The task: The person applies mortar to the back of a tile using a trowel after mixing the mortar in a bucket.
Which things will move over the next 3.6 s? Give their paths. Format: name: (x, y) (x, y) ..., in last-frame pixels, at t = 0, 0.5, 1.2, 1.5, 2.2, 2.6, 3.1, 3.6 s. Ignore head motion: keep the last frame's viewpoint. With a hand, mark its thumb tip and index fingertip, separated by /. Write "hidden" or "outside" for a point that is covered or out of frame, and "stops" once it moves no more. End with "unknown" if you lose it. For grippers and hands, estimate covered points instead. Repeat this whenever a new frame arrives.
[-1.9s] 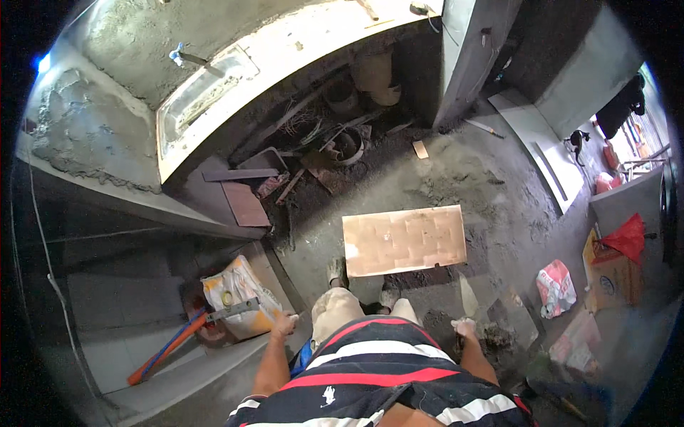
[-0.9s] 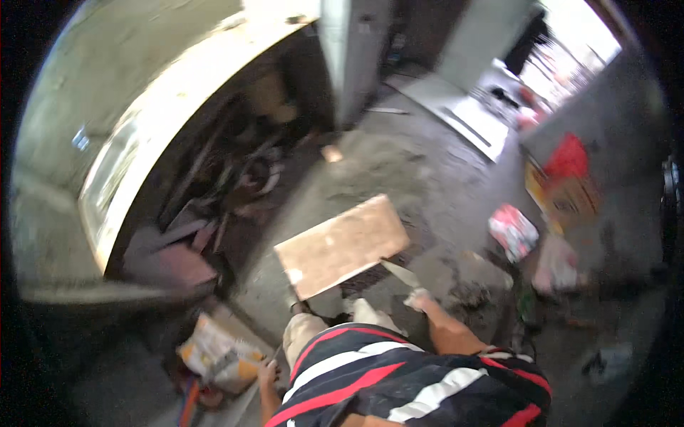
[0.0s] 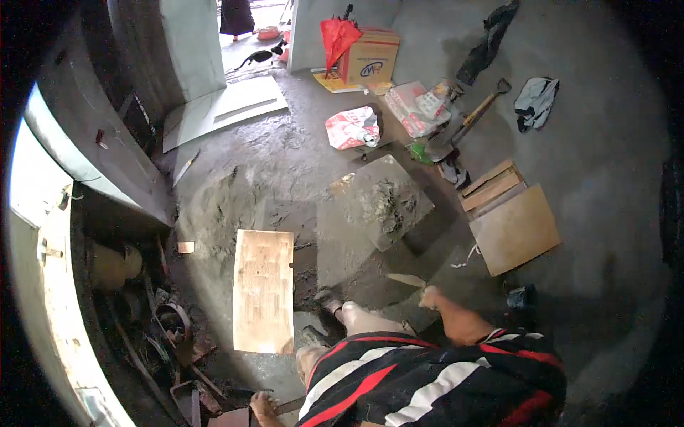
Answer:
pointed trowel with yellow and black handle: (410, 281) (412, 271) (428, 272) (431, 299) (401, 206) (395, 211) (389, 215) (378, 226)
left hand: (262, 390)/(265, 391) (280, 375)/(281, 374) (303, 321)/(301, 320) (296, 280)/(295, 284) (348, 390)/(347, 394) (401, 352)/(398, 352) (410, 353)/(402, 358) (397, 366)/(393, 368)
right hand: (419, 305)/(420, 302) (418, 294)/(422, 294) (425, 294)/(428, 293) (432, 317)/(434, 318) (409, 226)/(412, 227) (414, 220)/(414, 218) (404, 227)/(407, 224) (387, 236)/(389, 234)

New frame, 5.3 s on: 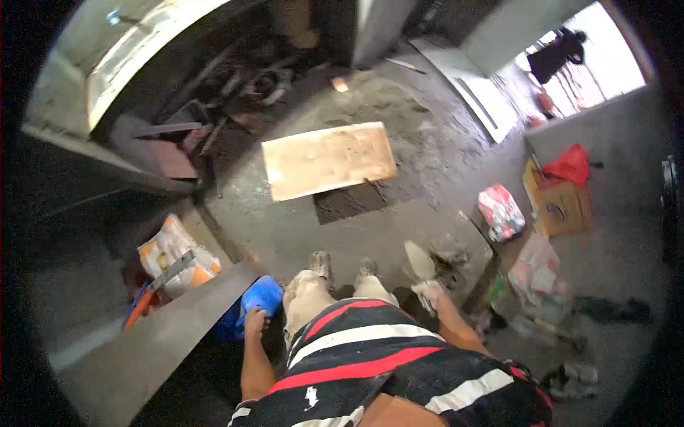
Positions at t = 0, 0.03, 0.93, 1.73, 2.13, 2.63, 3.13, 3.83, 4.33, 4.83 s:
pointed trowel with yellow and black handle: (422, 267) (424, 264) (429, 269) (467, 276) (485, 270) (487, 242) (481, 234) (460, 268) (462, 267) (455, 272)
square mortar mixing board: (449, 256) (449, 256) (449, 256) (449, 256) (449, 256) (461, 250) stops
left hand: (269, 311)/(265, 305) (267, 311)/(264, 305) (261, 299)/(260, 292) (272, 263)/(271, 260) (341, 257)/(335, 251) (414, 263)/(407, 243) (413, 269)/(406, 251) (410, 269)/(405, 251) (409, 267)/(404, 246) (407, 274)/(402, 257)
right hand: (416, 288)/(422, 294) (415, 283)/(421, 290) (427, 277)/(418, 288) (453, 290)/(449, 294) (470, 284)/(469, 287) (485, 257)/(488, 252) (482, 247)/(483, 246) (456, 281)/(457, 283) (457, 285)/(464, 283) (442, 291)/(448, 289)

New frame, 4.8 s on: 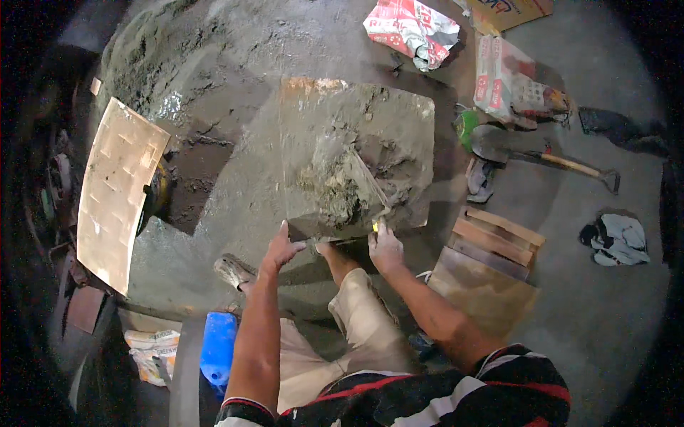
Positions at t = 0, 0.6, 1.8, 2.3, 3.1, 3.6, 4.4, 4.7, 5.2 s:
pointed trowel with yellow and black handle: (375, 188) (372, 197) (441, 205) (369, 207) (389, 191) (399, 194) (366, 206) (367, 198) (379, 192)
square mortar mixing board: (358, 160) (352, 158) (375, 159) (358, 156) (358, 158) (357, 155) (359, 158) stops
left hand: (303, 246)/(284, 219) (260, 282)/(243, 265) (303, 215)/(290, 193) (287, 221)/(273, 194) (299, 224)/(284, 198) (298, 223)/(284, 196) (308, 228)/(290, 202) stops
right hand: (371, 237)/(380, 223) (382, 226)/(387, 219) (428, 231)/(433, 233) (359, 227)/(361, 228) (393, 214)/(385, 230) (399, 217)/(390, 231) (365, 227)/(377, 230) (364, 213)/(371, 218) (376, 205)/(373, 218)

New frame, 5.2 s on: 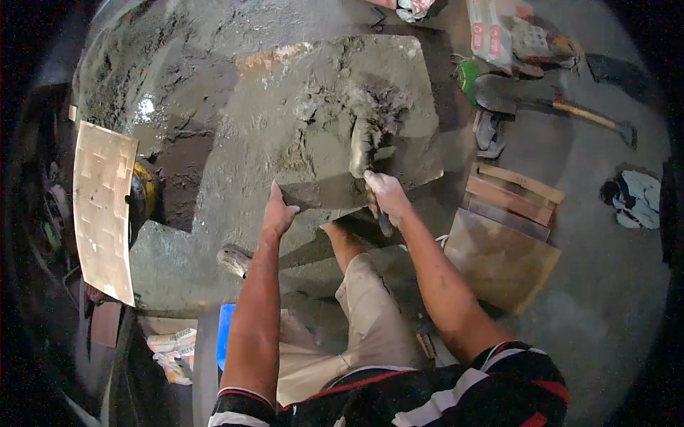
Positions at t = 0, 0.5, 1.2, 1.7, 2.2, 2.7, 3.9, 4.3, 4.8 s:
pointed trowel with yellow and black handle: (363, 158) (389, 148) (372, 177) (362, 166) (373, 199) (366, 161) (342, 185) stops
large rectangular beige tile: (104, 211) (104, 211) (104, 211) (104, 211) (104, 211) (104, 211) (103, 283) (107, 284) (131, 271)
small white plastic pail: hidden hidden hidden hidden hidden hidden (111, 199) (111, 199) (120, 179)
square mortar mixing board: (344, 124) (345, 122) (344, 123) (339, 126) (318, 107) stops
left hand: (298, 208)/(277, 179) (300, 206)/(281, 175) (298, 210)/(276, 180) (299, 205)/(277, 180) (267, 233)/(242, 214) (147, 295)/(143, 298) (128, 357)/(137, 351) (137, 360)/(145, 354) (133, 352)/(141, 348)
right hand: (369, 174)/(368, 188) (393, 170)/(384, 185) (378, 195)/(377, 211) (376, 185)/(388, 191) (399, 222)/(409, 220) (392, 180)/(406, 169) (109, 222)/(119, 210) (104, 222)/(112, 213) (127, 198)/(132, 195)

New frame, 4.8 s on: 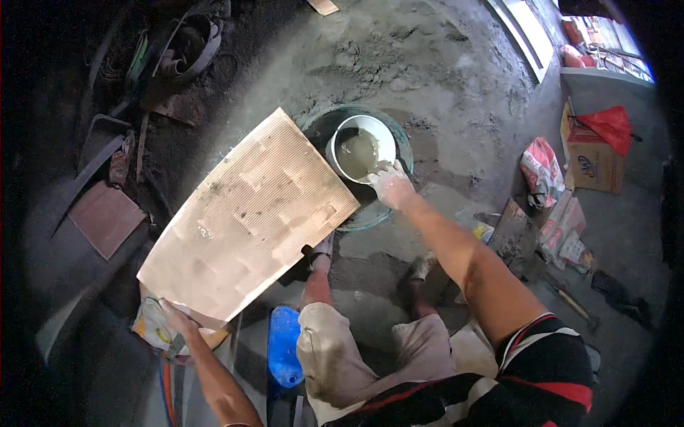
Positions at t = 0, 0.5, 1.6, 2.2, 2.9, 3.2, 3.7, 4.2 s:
large rectangular beige tile: (246, 219) (266, 195) (346, 169) (349, 169) (349, 163) (348, 170) (350, 163) (341, 155)
small white plastic pail: (362, 148) (401, 173) (386, 225) (391, 220) (332, 225) (389, 179) (449, 200) (491, 274)
left hand: (160, 301)/(167, 298) (170, 264)/(180, 259) (243, 197)/(245, 207) (356, 213)/(355, 187) (300, 199)/(277, 174) (330, 181)/(313, 154) (304, 222)/(283, 198) (284, 263)/(257, 245)
right hand: (378, 185)/(375, 183) (418, 223)/(409, 213) (410, 267)/(405, 264) (410, 263)/(403, 258) (346, 266)/(345, 262) (398, 213)/(394, 209) (451, 240)/(448, 231) (488, 293)/(488, 288)

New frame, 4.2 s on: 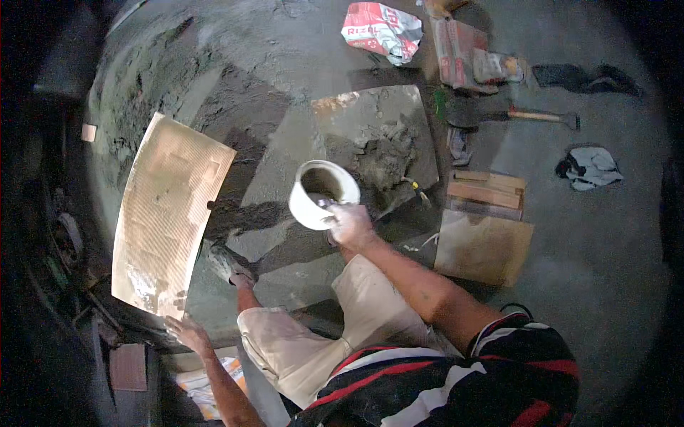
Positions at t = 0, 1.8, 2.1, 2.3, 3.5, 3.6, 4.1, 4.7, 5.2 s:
pointed trowel with yellow and black handle: (404, 177) (404, 177) (404, 177) (404, 177) (404, 177) (404, 177) (404, 177) (404, 176) (386, 192)
small white plastic pail: (324, 194) (261, 228) (206, 268) (213, 252) (286, 154) (289, 164) (269, 145) stops
square mortar mixing board: (376, 147) (376, 147) (376, 147) (376, 147) (376, 147) (376, 147) (376, 147) (376, 147) (395, 144)
left hand: (184, 314)/(166, 316) (221, 303)/(211, 300) (208, 314)/(202, 313) (208, 319)/(203, 317) (226, 338)/(222, 334) (226, 342)/(223, 340) (221, 335)/(215, 336) (263, 279)/(249, 277) (340, 190)/(325, 174)
right hand: (328, 218)/(327, 211) (277, 250)/(277, 244) (217, 292)/(217, 286) (212, 273)/(216, 269) (282, 175)/(283, 167) (287, 178)/(287, 171) (305, 166)/(307, 158) (411, 207)/(416, 205) (384, 209)/(388, 213)

